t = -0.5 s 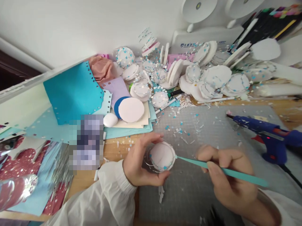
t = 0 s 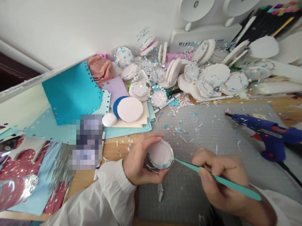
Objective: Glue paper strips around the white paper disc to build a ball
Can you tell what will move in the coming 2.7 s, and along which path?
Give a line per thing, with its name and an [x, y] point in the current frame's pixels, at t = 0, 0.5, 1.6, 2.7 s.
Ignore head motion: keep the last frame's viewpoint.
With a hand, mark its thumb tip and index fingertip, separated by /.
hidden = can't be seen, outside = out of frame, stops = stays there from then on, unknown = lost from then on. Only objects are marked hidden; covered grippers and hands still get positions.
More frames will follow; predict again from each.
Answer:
teal tweezers: [217, 178] [217, 179] [263, 150] [257, 147]
right hand: [196, 169]/[218, 183] [197, 170]/[216, 184] [247, 139]/[263, 146] [243, 141]/[257, 143]

